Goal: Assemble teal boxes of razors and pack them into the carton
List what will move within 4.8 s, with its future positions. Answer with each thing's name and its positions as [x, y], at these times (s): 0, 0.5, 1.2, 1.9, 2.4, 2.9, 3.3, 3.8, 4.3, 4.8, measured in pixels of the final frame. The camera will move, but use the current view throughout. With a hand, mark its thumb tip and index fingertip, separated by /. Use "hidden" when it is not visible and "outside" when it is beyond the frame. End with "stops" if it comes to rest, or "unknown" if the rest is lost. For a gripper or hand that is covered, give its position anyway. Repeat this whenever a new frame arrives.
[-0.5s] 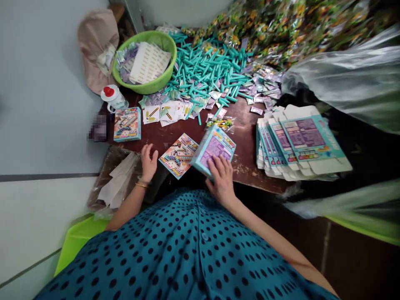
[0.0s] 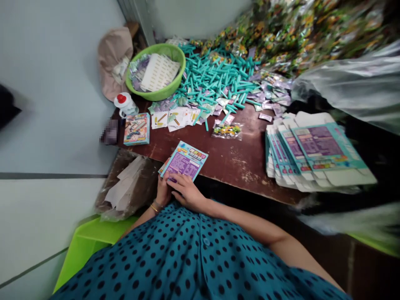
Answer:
teal printed box: [185, 163] [151, 132] [198, 157] [175, 166] [163, 187] [155, 152] [149, 126] [149, 126] hidden hidden
teal printed box: [164, 168] [135, 125] [216, 157] [201, 148] [162, 165] [145, 140] [132, 121] stops
teal box with end flaps: [328, 148] [328, 148] [328, 148] [328, 148] [328, 148] [328, 148] [323, 140] [272, 143] [223, 153] [201, 177]
left hand: [166, 171]/[170, 167] [144, 141]/[127, 134] [194, 182]/[190, 169] [160, 157]/[168, 156] [155, 160]/[153, 154] unknown
right hand: [173, 192]/[167, 182] [209, 173]/[205, 165] [210, 164]/[212, 159] [211, 154]/[208, 140] [177, 162]/[174, 154] [253, 151]/[253, 145] [317, 149]/[362, 151] [305, 155]/[302, 147] [224, 165]/[222, 155] [211, 158]/[206, 164]

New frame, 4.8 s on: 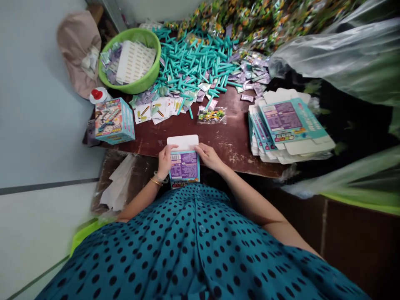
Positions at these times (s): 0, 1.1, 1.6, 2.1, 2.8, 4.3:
teal box with end flaps: [184, 164] [187, 168] [188, 170] [186, 167] [182, 135] [127, 154]
clear bag of colorful pieces: [212, 115] [212, 115] [212, 115] [212, 115] [207, 113] [231, 112]
left hand: [172, 145]/[176, 146] [177, 151]/[179, 150] [176, 159]/[176, 158] [171, 152]/[174, 155] [204, 149]/[200, 133] [114, 159]/[107, 159]
right hand: [196, 146]/[193, 153] [188, 149]/[184, 147] [193, 158]/[186, 152] [196, 158]/[192, 146] [210, 116]/[211, 108] [155, 114]/[155, 116]

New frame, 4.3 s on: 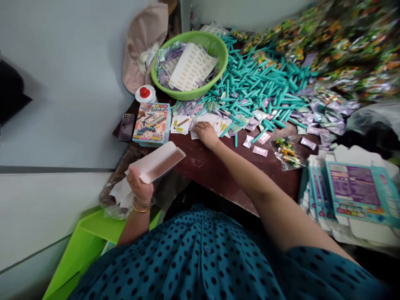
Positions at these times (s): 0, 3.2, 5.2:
teal box with end flaps: [157, 163] [181, 166] [208, 151]
left hand: [145, 168]/[137, 163] [159, 170]/[168, 168] [187, 157]/[181, 142]
right hand: [197, 127]/[194, 127] [235, 119]/[234, 122] [267, 178]/[260, 173]

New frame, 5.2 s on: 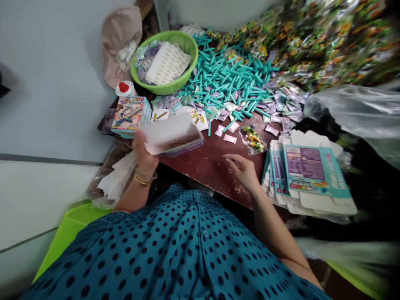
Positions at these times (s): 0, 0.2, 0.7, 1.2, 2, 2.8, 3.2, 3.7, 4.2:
teal box with end flaps: [172, 136] [193, 151] [174, 134] [175, 135] [175, 135] [175, 135] [175, 135] [176, 127] [168, 119]
clear bag of colorful pieces: [253, 139] [253, 139] [248, 132] [212, 146] [220, 115] [209, 127] [215, 140] [200, 145] [193, 139]
teal plastic razor: hidden hidden hidden hidden [212, 122] [218, 145] [220, 157] [195, 142] [190, 131]
black ridged plastic pieces: hidden hidden hidden hidden hidden [211, 131] [228, 146] [207, 146] [204, 135]
left hand: [143, 136]/[145, 128] [161, 151]/[175, 150] [185, 159]/[185, 150] [213, 140]/[212, 144] [220, 110]/[216, 113] [212, 129]/[214, 130] [223, 152]/[220, 144] [178, 136]/[184, 128] [180, 138]/[178, 127]
right hand: [226, 159]/[222, 156] [232, 163]/[229, 161] [249, 141]/[252, 131] [249, 119]/[244, 117] [315, 109]/[316, 113] [217, 128]/[217, 122] [230, 149]/[227, 145] [211, 146]/[209, 139] [197, 140]/[198, 133]

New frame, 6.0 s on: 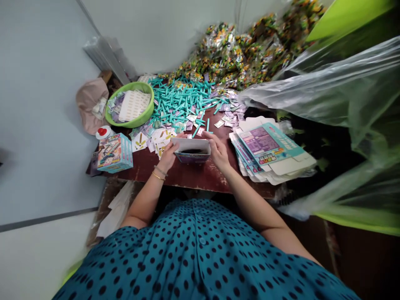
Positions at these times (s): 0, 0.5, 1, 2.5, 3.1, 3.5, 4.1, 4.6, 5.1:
teal box with end flaps: [192, 151] [190, 152] [191, 153] [102, 150] stops
teal box with end flaps: [270, 146] [270, 146] [270, 146] [188, 144] [184, 163] [181, 180] [176, 186] [171, 192] [168, 186]
left hand: [180, 140]/[185, 134] [187, 145]/[192, 142] [179, 146]/[187, 140] [185, 151]/[184, 144] [177, 154]/[166, 141] [167, 164]/[168, 160] [163, 171]/[167, 166] [160, 182]/[163, 181] [147, 173]/[152, 172]
right hand: [209, 139]/[200, 134] [200, 148]/[191, 143] [194, 148]/[187, 143] [193, 164]/[190, 156] [195, 154]/[193, 149] [188, 159]/[185, 167] [174, 170]/[169, 168] [175, 186]/[168, 179] [171, 178]/[168, 167]

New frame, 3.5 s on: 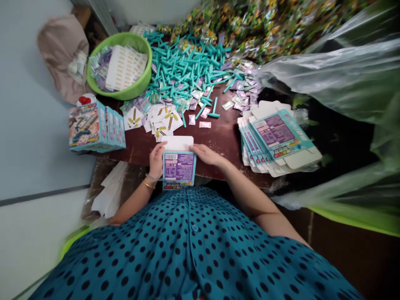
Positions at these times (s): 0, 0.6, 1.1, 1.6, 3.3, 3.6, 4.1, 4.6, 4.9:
teal box with end flaps: [179, 166] [173, 171] [168, 178] [166, 172] [143, 150] [146, 149] [140, 145] [141, 146] [137, 145]
white printed card: hidden hidden hidden hidden [174, 122] [172, 119] [189, 131] [181, 134] hidden
left hand: [165, 147]/[166, 143] [159, 155]/[164, 149] [156, 167]/[159, 166] [142, 157]/[147, 156] [127, 156]/[135, 151] [131, 155]/[140, 149] [123, 149]/[133, 150] [124, 150]/[133, 150] [121, 149]/[131, 149]
right hand: [190, 144]/[185, 152] [172, 155]/[167, 153] [173, 172]/[165, 164] [170, 164]/[166, 152] [174, 124]/[172, 111] [173, 124]/[175, 115] [185, 130]/[190, 131] [188, 131]/[191, 132] [142, 153]/[141, 147]

